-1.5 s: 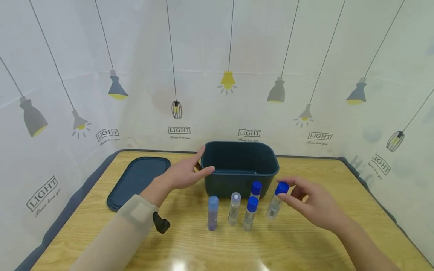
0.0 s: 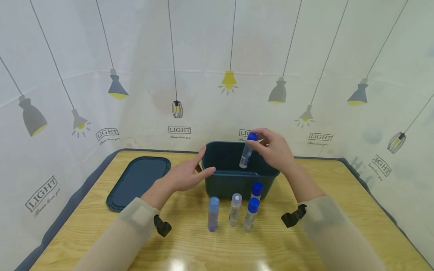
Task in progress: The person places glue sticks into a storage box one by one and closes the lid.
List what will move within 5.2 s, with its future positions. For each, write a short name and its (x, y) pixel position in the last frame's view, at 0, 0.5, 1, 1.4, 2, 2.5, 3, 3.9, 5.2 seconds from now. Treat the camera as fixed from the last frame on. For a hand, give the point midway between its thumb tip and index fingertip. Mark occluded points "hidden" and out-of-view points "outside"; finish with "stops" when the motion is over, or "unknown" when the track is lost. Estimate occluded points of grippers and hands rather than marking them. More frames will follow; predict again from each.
clear glue stick with dark blue cap: (248, 151) (234, 157) (226, 160) stops
right hand: (247, 138) (233, 147) (226, 152) (224, 152) (225, 151) (228, 145) (245, 137) (260, 176) (251, 206)

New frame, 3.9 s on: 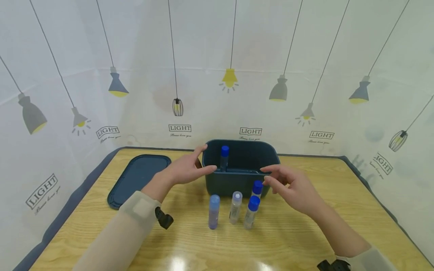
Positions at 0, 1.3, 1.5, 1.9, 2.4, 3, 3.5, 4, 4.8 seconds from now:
clear glue stick with dark blue cap: (252, 212) (251, 214) (252, 215) (257, 215) (260, 210) (261, 174) (261, 145) (254, 151) (243, 156)
right hand: (261, 174) (252, 204) (252, 205) (257, 203) (260, 195) (265, 163) (265, 141) (255, 140) (243, 145)

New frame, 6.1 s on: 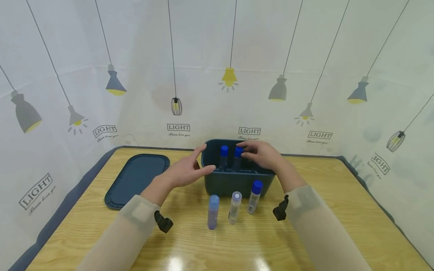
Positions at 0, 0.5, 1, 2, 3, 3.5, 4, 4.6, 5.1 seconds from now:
clear glue stick with dark blue cap: (255, 196) (255, 196) (255, 196) (255, 196) (255, 197) (254, 197) (256, 197) (265, 175) (269, 152)
right hand: (238, 149) (239, 148) (246, 137) (268, 171) (255, 186) (253, 187) (255, 186) (266, 165) (271, 140)

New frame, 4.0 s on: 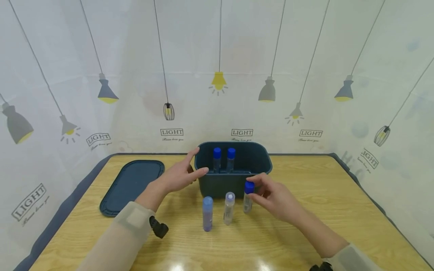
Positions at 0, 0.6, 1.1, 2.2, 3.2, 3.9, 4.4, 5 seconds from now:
clear glue stick with dark blue cap: (248, 196) (255, 174) (257, 151) (246, 155) (243, 159) stops
right hand: (247, 186) (255, 164) (259, 140) (244, 144) (243, 151) (243, 150) (244, 147) (246, 145)

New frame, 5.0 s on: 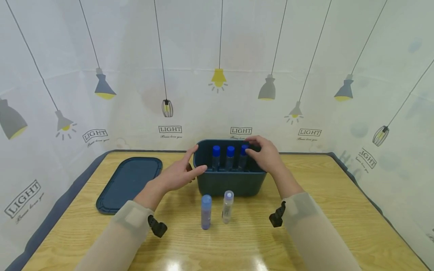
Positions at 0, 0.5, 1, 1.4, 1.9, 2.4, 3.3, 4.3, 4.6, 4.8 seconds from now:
clear glue stick with whitish cap: (228, 206) (228, 206) (228, 206) (228, 206) (228, 207) (228, 207) (244, 173) (241, 158) (233, 159) (228, 158)
right hand: (245, 144) (253, 136) (239, 164) (229, 189) (226, 195) (228, 196) (248, 164) (243, 148) (234, 149) (229, 149)

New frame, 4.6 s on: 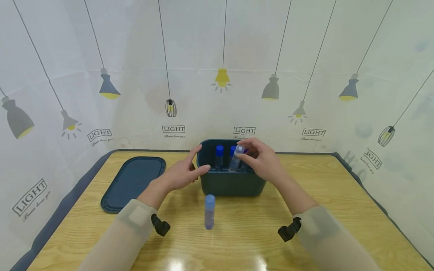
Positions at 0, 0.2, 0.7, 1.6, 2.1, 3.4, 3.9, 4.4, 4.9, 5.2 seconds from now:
clear glue stick with whitish cap: (236, 159) (232, 158) (223, 158) (221, 164) stops
purple glue stick with light blue cap: (210, 212) (210, 212) (210, 212) (210, 212) (210, 212) (210, 212) (210, 212) (210, 212) (211, 212) (218, 206)
right hand: (237, 149) (232, 149) (223, 150) (221, 159) (221, 158) (220, 153) (214, 183) (210, 200) (211, 201) (218, 195)

